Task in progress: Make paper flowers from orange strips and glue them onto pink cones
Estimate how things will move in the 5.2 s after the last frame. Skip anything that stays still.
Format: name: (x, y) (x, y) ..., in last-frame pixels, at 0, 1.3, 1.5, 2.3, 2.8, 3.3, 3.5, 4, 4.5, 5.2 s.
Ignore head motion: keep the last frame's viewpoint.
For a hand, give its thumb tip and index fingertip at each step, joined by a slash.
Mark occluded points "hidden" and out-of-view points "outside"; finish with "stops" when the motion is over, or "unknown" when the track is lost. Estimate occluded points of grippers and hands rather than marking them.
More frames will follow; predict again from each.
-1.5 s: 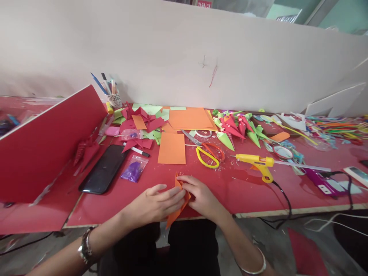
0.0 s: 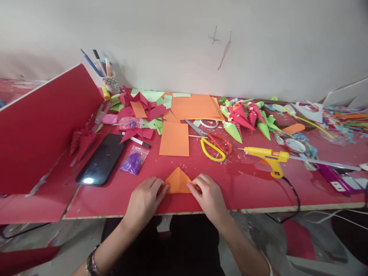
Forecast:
folded orange paper: (178, 182) (177, 181) (177, 181) (180, 182) (179, 183) (180, 183) (181, 181) (183, 187) (175, 204) (182, 180)
left hand: (165, 186)/(162, 190) (162, 190)/(175, 178) (160, 192)/(177, 179) (157, 190)/(178, 178) (158, 192)/(179, 179) (157, 192)/(178, 173) (166, 193)/(177, 162) (165, 190)/(175, 189) (159, 194)/(164, 204) (167, 185)/(167, 183)
right hand: (190, 183)/(194, 191) (189, 180)/(194, 186) (189, 180)/(194, 185) (163, 210)/(160, 194) (192, 203)/(186, 192) (209, 199)/(205, 188) (195, 197)/(197, 176) (192, 201)/(188, 187) (198, 197)/(187, 196) (197, 181)/(200, 180)

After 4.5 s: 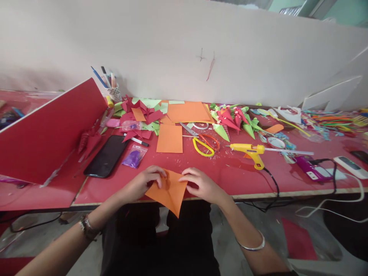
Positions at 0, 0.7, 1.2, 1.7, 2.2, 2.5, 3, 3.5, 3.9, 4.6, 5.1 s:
folded orange paper: (170, 190) (176, 169) (178, 145) (175, 130) (175, 134) (175, 141) stops
left hand: (156, 183)/(160, 190) (162, 173)/(162, 173) (166, 152)/(162, 150) (176, 136)/(174, 144) (176, 142)/(176, 144) (175, 147)/(176, 147) (177, 145)/(178, 143) (170, 136)/(177, 143) (177, 147)/(173, 156) (178, 143)/(173, 154) (175, 140)/(174, 154)
right hand: (189, 184)/(179, 183) (187, 169)/(191, 169) (181, 151)/(181, 152) (180, 137)/(179, 140) (178, 140)/(176, 144) (177, 146)/(175, 146) (177, 145)/(175, 141) (179, 143)/(177, 138) (178, 144)/(178, 142) (178, 144)/(180, 148) (179, 143)/(182, 153)

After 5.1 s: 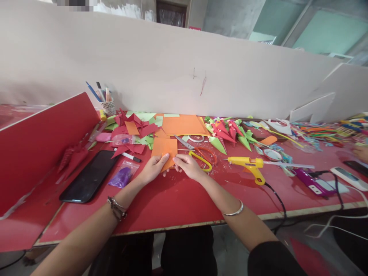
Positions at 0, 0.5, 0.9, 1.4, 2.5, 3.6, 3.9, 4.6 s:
left hand: (170, 155)/(169, 171) (175, 160)/(171, 171) (175, 162)/(170, 172) (172, 157)/(171, 163) (173, 158)/(173, 172) (169, 154)/(171, 166) (168, 154)/(171, 162) (167, 154)/(171, 161)
right hand: (174, 159)/(178, 169) (174, 157)/(176, 168) (174, 157)/(175, 167) (172, 160)/(178, 169) (174, 158)/(178, 167) (173, 165)/(170, 157) (175, 160)/(171, 161) (177, 156)/(176, 160)

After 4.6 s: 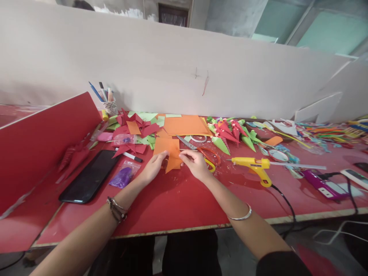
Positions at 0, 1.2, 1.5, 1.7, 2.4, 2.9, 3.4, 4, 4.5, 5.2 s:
left hand: (169, 154)/(173, 161) (172, 156)/(174, 163) (170, 154)/(172, 162) (170, 156)/(173, 168) (177, 161)/(173, 170) (176, 160)/(174, 168) (172, 154)/(170, 158) (173, 160)/(169, 168) stops
right hand: (179, 156)/(178, 159) (178, 159)/(174, 159) (177, 161)/(173, 158) (179, 158)/(178, 161) (178, 158)/(179, 159) (178, 157)/(176, 161) (179, 155)/(179, 159) (176, 158)/(181, 169) stops

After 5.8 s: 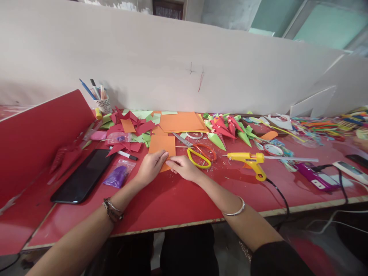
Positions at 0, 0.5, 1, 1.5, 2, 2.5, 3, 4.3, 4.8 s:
folded orange paper: (167, 162) (171, 156) (173, 152) (156, 136) (145, 132) (152, 136) (157, 148) stops
rectangular orange paper sheet: (162, 148) (162, 148) (162, 148) (162, 151) (161, 153) (168, 158) (188, 184) (181, 186) (181, 185)
left hand: (167, 154)/(161, 164) (169, 155)/(164, 166) (168, 153)/(167, 163) (151, 141)/(152, 149) (141, 138)/(141, 146) (146, 140)/(145, 149) (174, 176)/(182, 162) (178, 197)/(183, 166) (177, 202)/(182, 169)
right hand: (167, 162)/(174, 171) (175, 152)/(179, 161) (176, 150)/(180, 160) (167, 171)/(166, 151) (175, 163)/(167, 157) (183, 160)/(180, 161) (206, 193)/(195, 194) (181, 177)/(185, 180) (180, 176)/(185, 179)

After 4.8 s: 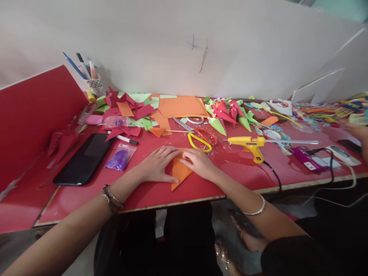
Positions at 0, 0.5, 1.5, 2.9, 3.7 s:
left hand: (178, 183)/(183, 152) (177, 190)/(178, 156) (174, 189)/(185, 179) (178, 187)/(183, 169) (173, 192)/(182, 167)

